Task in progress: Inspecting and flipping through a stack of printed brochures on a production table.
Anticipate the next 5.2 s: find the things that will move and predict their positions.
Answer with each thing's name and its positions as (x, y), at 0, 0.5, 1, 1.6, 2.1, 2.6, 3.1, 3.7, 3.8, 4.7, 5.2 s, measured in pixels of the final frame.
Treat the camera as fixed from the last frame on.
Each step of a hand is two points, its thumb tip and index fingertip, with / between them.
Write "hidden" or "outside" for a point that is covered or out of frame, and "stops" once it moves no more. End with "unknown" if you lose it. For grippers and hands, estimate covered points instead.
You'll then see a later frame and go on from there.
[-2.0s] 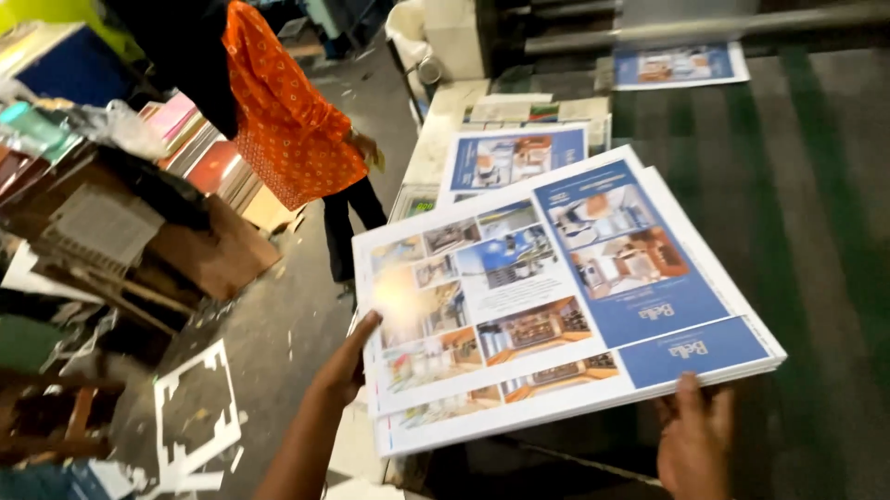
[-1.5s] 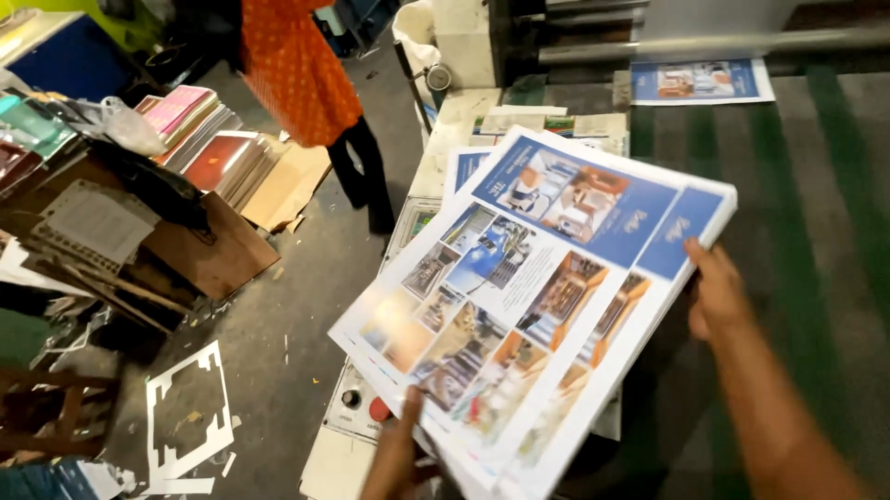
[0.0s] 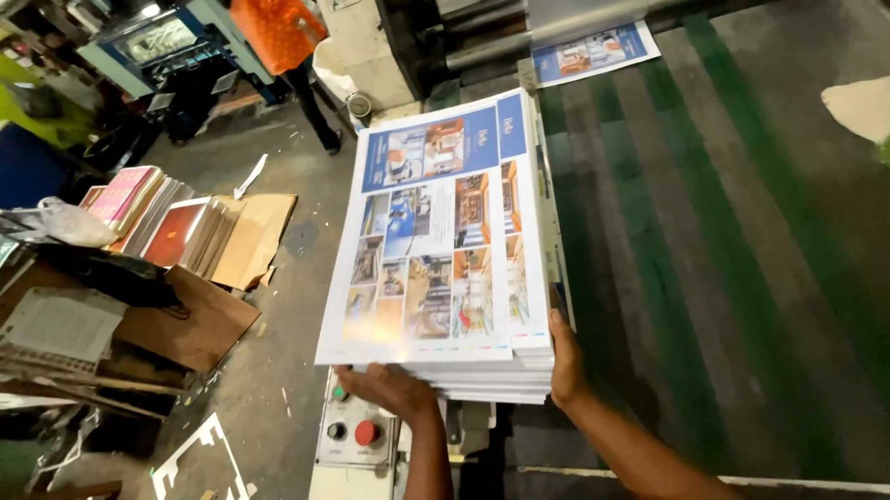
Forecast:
stack of printed brochure sheets: (442, 236) (436, 279) (432, 272) stops
printed brochure sheet: hidden (395, 351) outside (714, 363) (624, 271) (613, 185) (600, 184) stops
left hand: (373, 364)/(339, 369) (477, 427)/(431, 356) (529, 476)/(525, 443) (314, 453)/(305, 448) (330, 438)/(311, 440) (329, 431)/(310, 440) (330, 438)/(312, 445) (326, 440)/(305, 449) (323, 439)/(304, 450) (323, 440)/(310, 444) (322, 441)/(310, 437)
right hand: (559, 315)/(542, 290) (603, 436)/(607, 393) (572, 468)/(559, 404) (789, 382)/(797, 361) (701, 305)/(689, 304) (678, 233)/(665, 239) (665, 236)/(656, 241) (655, 270)/(649, 273) (651, 305)/(644, 303) (652, 485)/(645, 469) (652, 482)/(643, 466)

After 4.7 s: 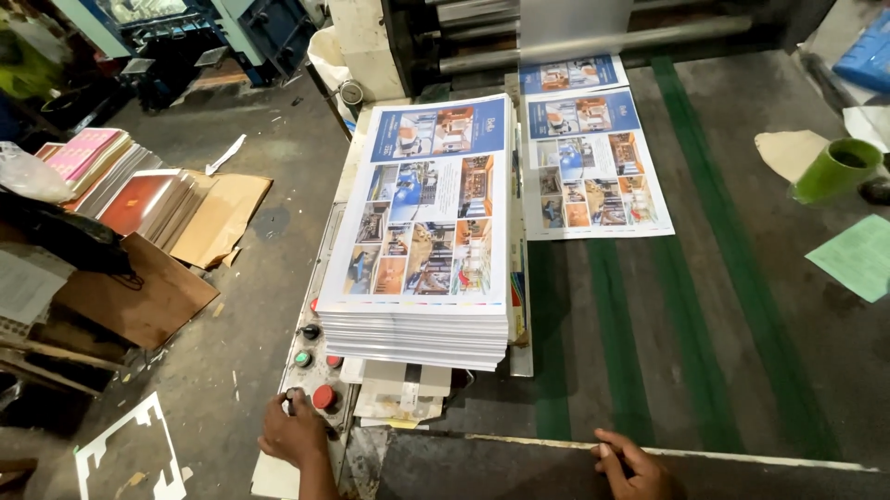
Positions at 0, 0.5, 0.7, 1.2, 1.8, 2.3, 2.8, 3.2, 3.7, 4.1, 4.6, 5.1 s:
printed brochure sheet: hidden hidden hidden (435, 207) (446, 203) (451, 188) (448, 151) (594, 186) (607, 172) (592, 129) (620, 97) (620, 97)
printed brochure sheet: hidden hidden hidden hidden hidden hidden (471, 226) (431, 209) (444, 204) (436, 188) (552, 199) (644, 300)
printed brochure sheet: hidden hidden hidden hidden hidden hidden hidden hidden hidden hidden (401, 224) (449, 217)
left hand: (300, 394)/(286, 398) (300, 394)/(287, 390) (324, 351)/(288, 343) (446, 341)/(433, 306) (432, 309)/(436, 289) (405, 293)/(407, 287) (408, 238)/(413, 231) (538, 318)/(531, 283) (462, 321)/(452, 292) (431, 301)/(435, 285) (577, 340)/(584, 317) (474, 348)/(453, 307)
right hand: (604, 445)/(599, 432) (605, 441)/(598, 429) (606, 441)/(600, 430) (614, 435)/(609, 419) (588, 423)/(580, 404) (561, 378)/(549, 364) (530, 327)/(512, 311) (646, 301)/(642, 285) (651, 251)/(645, 243) (631, 205)/(624, 205) (609, 339)/(600, 327) (721, 415)/(712, 402)

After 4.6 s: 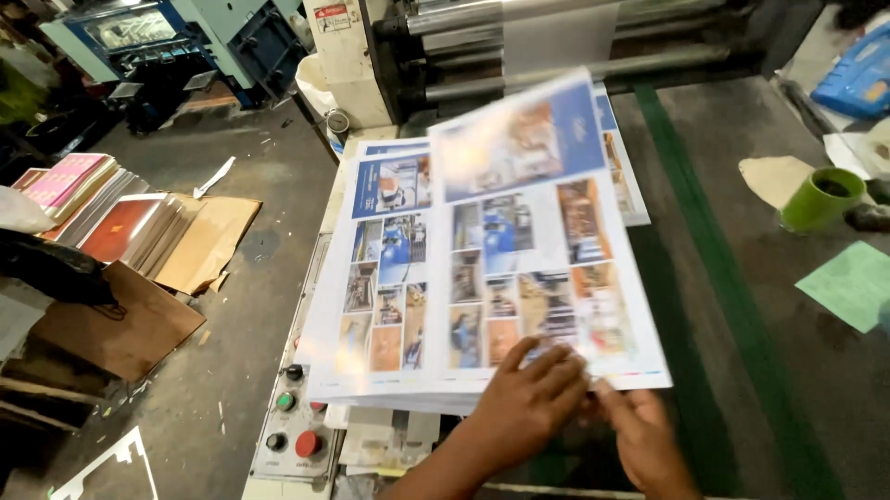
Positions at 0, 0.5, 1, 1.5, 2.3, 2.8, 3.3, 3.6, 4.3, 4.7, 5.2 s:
printed brochure sheet: (542, 243) (641, 341) (615, 293) (583, 193) stops
printed brochure sheet: (382, 271) (435, 265) (437, 268) (500, 338) (650, 392) (642, 392) (643, 395) (644, 386) (633, 199) stops
printed brochure sheet: hidden hidden hidden hidden (415, 239) (415, 239) (415, 239) (415, 239) (416, 237) (412, 224) (519, 305)
left hand: (570, 400)/(578, 375) (461, 403)/(438, 357) (426, 378)/(430, 364) (546, 447)/(550, 414) (267, 429)/(262, 445) (280, 428)/(267, 433) (282, 428)/(264, 432) (273, 411)/(238, 412) (436, 374)/(429, 333) (409, 321)/(413, 309) (581, 481)/(577, 449)
right hand: (605, 386)/(595, 371) (724, 464)/(713, 448) (673, 385)/(662, 376) (596, 442)/(581, 417) (788, 489)/(786, 457) outside/(754, 481) outside outside/(704, 490) (697, 448)/(690, 428) (647, 456)/(635, 435) (627, 445)/(613, 425)

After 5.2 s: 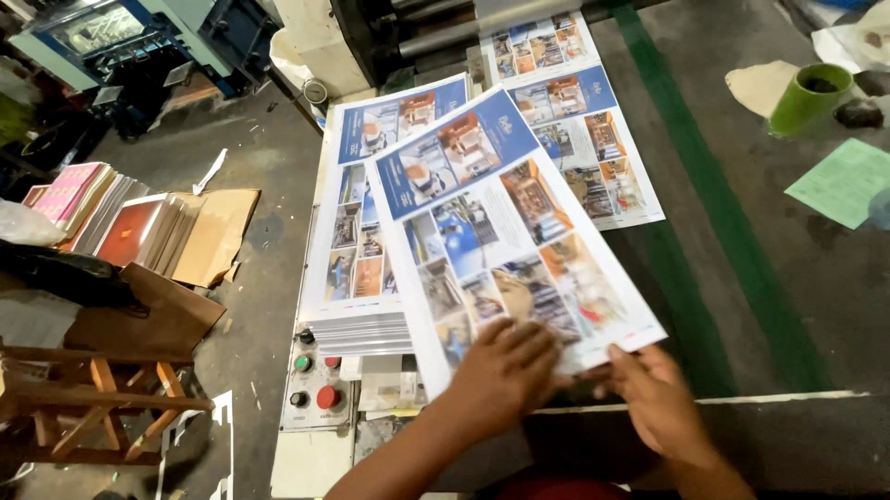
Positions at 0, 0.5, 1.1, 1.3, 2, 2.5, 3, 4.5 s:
printed brochure sheet: (503, 243) (641, 287) (615, 263) (604, 248) (566, 134) stops
printed brochure sheet: (362, 208) (398, 192) (399, 188) (382, 184) (517, 267) (644, 300) (639, 318) (532, 55)
printed brochure sheet: hidden hidden hidden hidden (364, 211) (399, 193) (402, 187) (538, 269)
left hand: (562, 379)/(556, 352) (420, 313)/(414, 282) (396, 283)/(399, 273) (378, 267)/(379, 259) (502, 343)/(507, 327) (425, 311)/(417, 280) (417, 296)/(418, 270) (471, 320)/(474, 309)
right hand: (614, 352)/(601, 337) (750, 414)/(741, 399) (697, 365)/(687, 358) (694, 369)/(689, 360) (646, 363)/(631, 350) (755, 422)/(742, 406) (746, 448)/(740, 433) (670, 373)/(653, 361)

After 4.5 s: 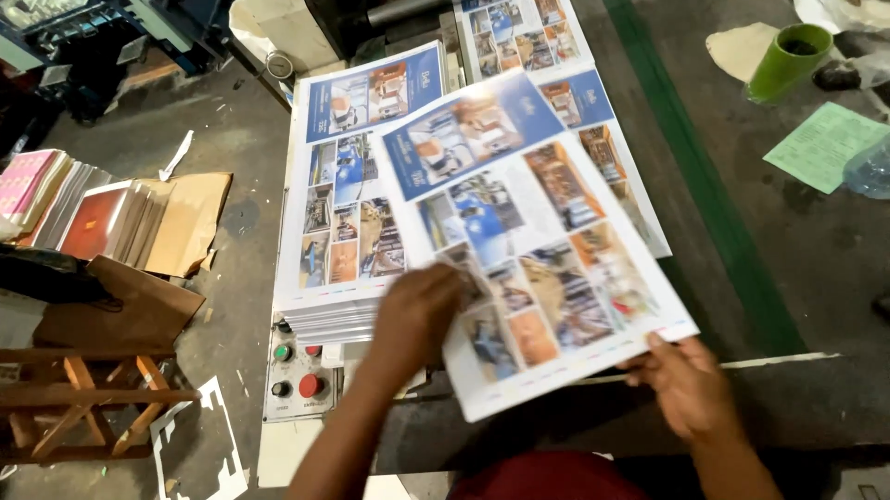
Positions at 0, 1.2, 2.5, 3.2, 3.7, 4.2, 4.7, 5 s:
printed brochure sheet: (521, 243) (610, 270) (536, 79) stops
printed brochure sheet: (350, 183) (391, 181) (477, 229) (622, 284) (620, 273) (604, 254) (520, 78) (520, 78)
printed brochure sheet: hidden hidden (327, 188) (365, 164) (391, 181) (384, 191) (424, 214) (484, 223)
left hand: (456, 299)/(458, 287) (409, 290)/(405, 278) (559, 351)/(556, 322) (395, 282)/(388, 249) (414, 292)/(410, 279) (399, 300)/(396, 287) (466, 311)/(462, 296) (557, 358)/(552, 329)
right hand: (654, 338)/(638, 328) (722, 398)/(708, 385) (595, 318)/(581, 307) (726, 386)/(723, 371) (724, 395)/(715, 382) (688, 354)/(679, 345) (633, 345)/(624, 323) (589, 322)/(573, 316)

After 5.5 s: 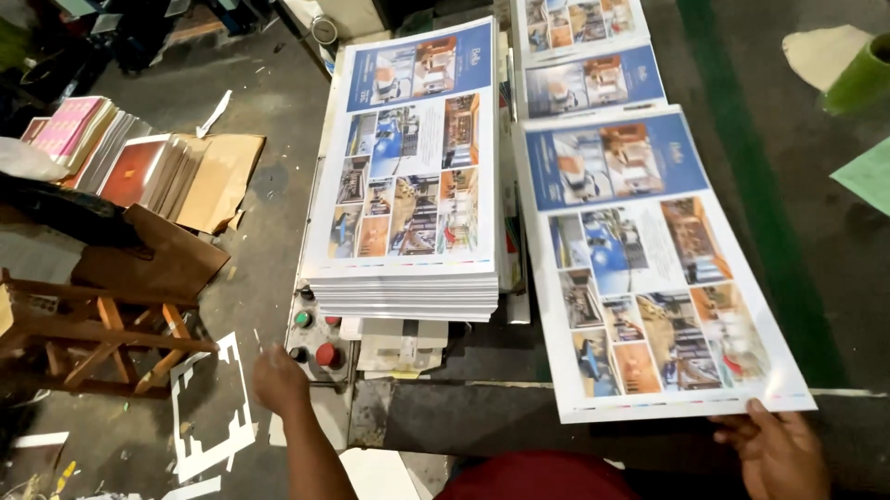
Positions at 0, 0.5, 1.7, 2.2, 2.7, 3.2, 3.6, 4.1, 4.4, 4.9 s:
printed brochure sheet: (647, 264) (657, 291) (635, 228) (651, 88) stops
printed brochure sheet: (410, 150) (410, 150) (420, 150) (481, 176) (565, 250) (660, 298) (641, 266) (631, 204) stops
printed brochure sheet: hidden hidden hidden hidden (377, 150) (415, 144) (426, 151) (446, 202) (520, 218) (632, 283)
left hand: (276, 348)/(269, 353) (305, 342)/(288, 351) (430, 275)/(422, 254) (479, 282)/(479, 278) (467, 281)/(468, 273) (422, 252)/(424, 228) (425, 248)/(424, 243) (489, 314)/(489, 300) (600, 371)/(599, 341) (443, 277)/(429, 227)
right hand: (751, 402)/(748, 377) (753, 435)/(748, 417) (699, 341)/(694, 323) (618, 345)/(608, 322) (673, 353)/(661, 340) (754, 425)/(745, 408) (710, 383)/(699, 371) (664, 353)/(658, 334) (616, 335)/(596, 329) (751, 397)/(737, 388)

